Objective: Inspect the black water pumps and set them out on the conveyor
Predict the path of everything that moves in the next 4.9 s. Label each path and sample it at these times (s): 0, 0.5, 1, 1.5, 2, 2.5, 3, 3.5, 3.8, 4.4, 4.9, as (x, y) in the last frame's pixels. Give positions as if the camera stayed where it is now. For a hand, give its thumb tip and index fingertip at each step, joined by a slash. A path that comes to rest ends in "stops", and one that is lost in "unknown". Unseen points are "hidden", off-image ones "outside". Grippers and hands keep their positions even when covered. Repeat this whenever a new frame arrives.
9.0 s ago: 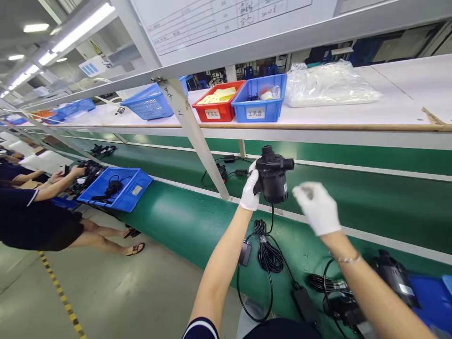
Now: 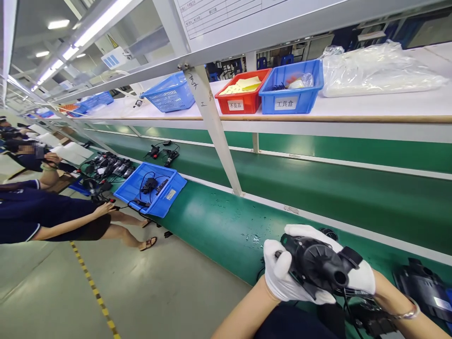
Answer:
black water pump with cable, adapter and controller: (316, 264) (317, 230) (369, 168) (383, 187) (365, 186) (351, 189) (344, 186) (329, 186) (323, 182) (307, 177) (299, 172)
left hand: (329, 295)/(288, 253) (269, 239)/(269, 227) (284, 273)/(270, 248) (276, 223)/(283, 239) (271, 204)/(269, 204) (321, 288)/(310, 280) (347, 316)/(332, 303) (318, 264)/(315, 260) (292, 243)/(311, 239) (303, 230)/(314, 230) (307, 209)/(315, 209)

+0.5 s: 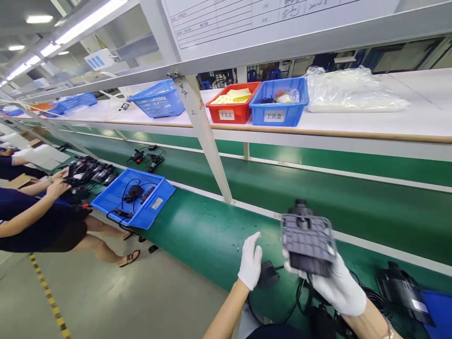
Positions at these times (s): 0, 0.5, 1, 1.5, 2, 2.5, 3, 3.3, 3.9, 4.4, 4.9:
black water pump with cable, adapter and controller: (308, 240) (352, 177) (365, 196) (349, 195) (337, 197) (332, 195) (320, 196) (315, 191) (300, 184) (295, 178) (288, 175)
left hand: (261, 252)/(261, 237) (277, 286)/(262, 259) (268, 233)/(275, 249) (262, 214)/(260, 213) (313, 300)/(302, 291) (340, 330)/(325, 316) (310, 278)/(307, 272) (285, 255)/(303, 251) (294, 241)/(305, 241) (298, 217)/(305, 217) (309, 218)/(298, 204)

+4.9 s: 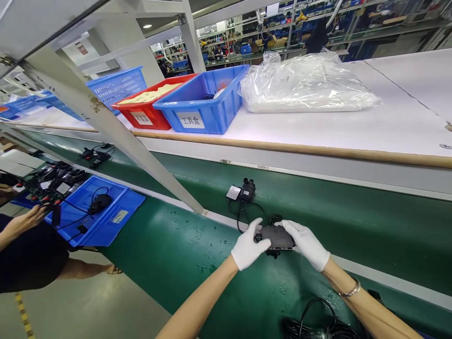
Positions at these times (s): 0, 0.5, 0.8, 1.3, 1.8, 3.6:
black water pump with cable, adapter and controller: (247, 191) (235, 190) (227, 190) (216, 185) (207, 182) (190, 179)
left hand: (271, 244)/(264, 223) (265, 233)/(263, 229) (267, 237)/(263, 225) (257, 237)/(257, 219) (251, 234)/(252, 218) outside/(267, 332)
right hand: (281, 220)/(273, 227) (274, 218)/(266, 224) (280, 207)/(268, 214) (282, 200)/(267, 208) (276, 198)/(262, 206) (286, 212)/(290, 210)

